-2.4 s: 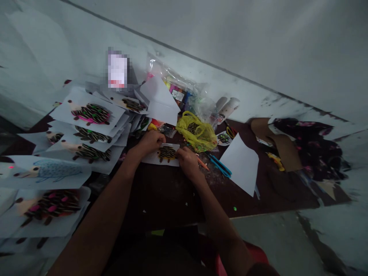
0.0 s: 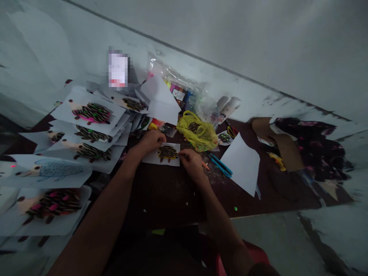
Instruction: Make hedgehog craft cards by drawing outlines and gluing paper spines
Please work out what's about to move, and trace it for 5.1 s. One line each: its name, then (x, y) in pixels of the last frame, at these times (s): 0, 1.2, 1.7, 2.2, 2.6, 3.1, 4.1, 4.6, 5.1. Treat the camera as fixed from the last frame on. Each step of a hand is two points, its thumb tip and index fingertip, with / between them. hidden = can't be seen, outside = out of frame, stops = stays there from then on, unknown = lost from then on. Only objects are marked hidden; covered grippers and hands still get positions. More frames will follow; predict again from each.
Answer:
right hand: (180, 155)/(176, 155) (186, 150)/(183, 151) (192, 129)/(189, 129) (195, 130)/(191, 129) (182, 155)/(177, 153) (179, 156)/(176, 156) (180, 156)/(179, 156) (195, 130)/(192, 131) (192, 128)/(190, 128)

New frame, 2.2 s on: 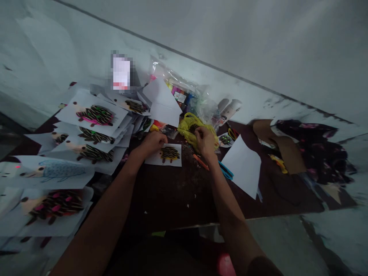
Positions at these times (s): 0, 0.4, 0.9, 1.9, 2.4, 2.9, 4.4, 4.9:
right hand: (196, 132)/(192, 131) (183, 157)/(178, 155) (180, 158)/(177, 158) (181, 158)/(180, 158) (196, 132)/(193, 133) (193, 130)/(191, 130) (191, 161)/(187, 161) (180, 160)/(176, 161)

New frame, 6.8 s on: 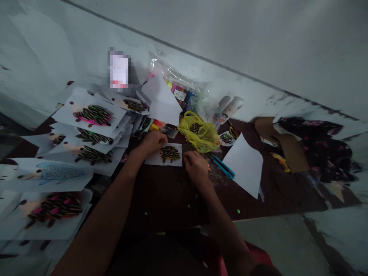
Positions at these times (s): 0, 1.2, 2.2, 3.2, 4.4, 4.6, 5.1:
right hand: (185, 156)/(183, 157) (178, 159)/(175, 161) (185, 156)/(182, 158) (188, 155)/(182, 153) (198, 131)/(195, 130) (199, 130)/(195, 127) (192, 145)/(186, 142)

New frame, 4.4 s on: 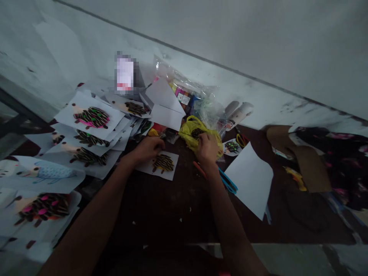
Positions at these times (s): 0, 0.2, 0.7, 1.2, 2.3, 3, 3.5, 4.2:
yellow clay packet: (153, 133) (153, 133) (153, 133) (153, 133) (157, 135) (157, 135) (158, 134) (172, 148)
left hand: (159, 148)/(163, 150) (159, 148)/(163, 150) (159, 143)/(164, 144) (160, 142)/(164, 143) (152, 137)/(159, 136) (153, 139)/(161, 135) (157, 138)/(163, 129) (176, 145)/(171, 145)
right hand: (200, 138)/(197, 137) (200, 137)/(197, 134) (191, 153)/(185, 149) (187, 155)/(185, 152) (182, 157)/(181, 161) (180, 157)/(180, 164) (181, 158)/(181, 164) (179, 160)/(182, 153)

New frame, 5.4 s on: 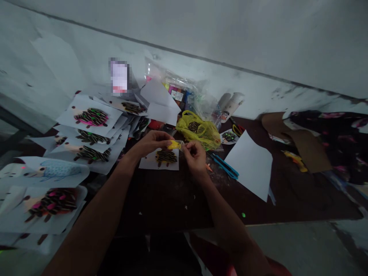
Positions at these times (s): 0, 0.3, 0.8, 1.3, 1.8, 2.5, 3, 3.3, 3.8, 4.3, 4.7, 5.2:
yellow clay packet: (174, 145) (172, 143) (171, 146) (170, 146) (171, 147) (177, 127) (178, 134) stops
red clay packet: (156, 125) (156, 125) (156, 125) (156, 125) (156, 125) (156, 125) (155, 124) (160, 125) (165, 144) (165, 146) stops
left hand: (173, 143)/(173, 142) (172, 141)/(173, 138) (175, 145)/(172, 144) (174, 148)/(174, 145) (173, 144)/(174, 142) (156, 136)/(159, 130) (156, 134)/(158, 129) (153, 134)/(155, 127) (167, 139)/(167, 139) (167, 143)/(168, 142) (168, 142)/(168, 142) (169, 145)/(169, 144)
right hand: (183, 145)/(186, 148) (183, 147)/(178, 147) (179, 148)/(180, 150) (179, 147)/(182, 151) (179, 148)/(180, 150) (174, 130)/(171, 129) (158, 128)/(158, 126) (165, 127)/(163, 125) (172, 138)/(173, 145) (172, 145)/(174, 147) (170, 146)/(166, 142) (169, 146)/(166, 147)

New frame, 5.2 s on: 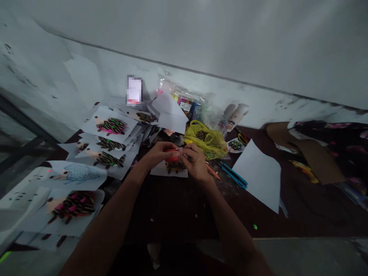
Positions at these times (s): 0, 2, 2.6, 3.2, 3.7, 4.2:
red clay packet: (174, 156) hidden (163, 141) (167, 138) stops
small piece of red clay: hidden (187, 149) (185, 152) (179, 154) (177, 153) (178, 150)
right hand: (179, 154)/(176, 154) (185, 149)/(185, 150) (183, 149)/(184, 154) (180, 152)/(179, 154) (180, 153)/(176, 155) (195, 149)/(193, 147)

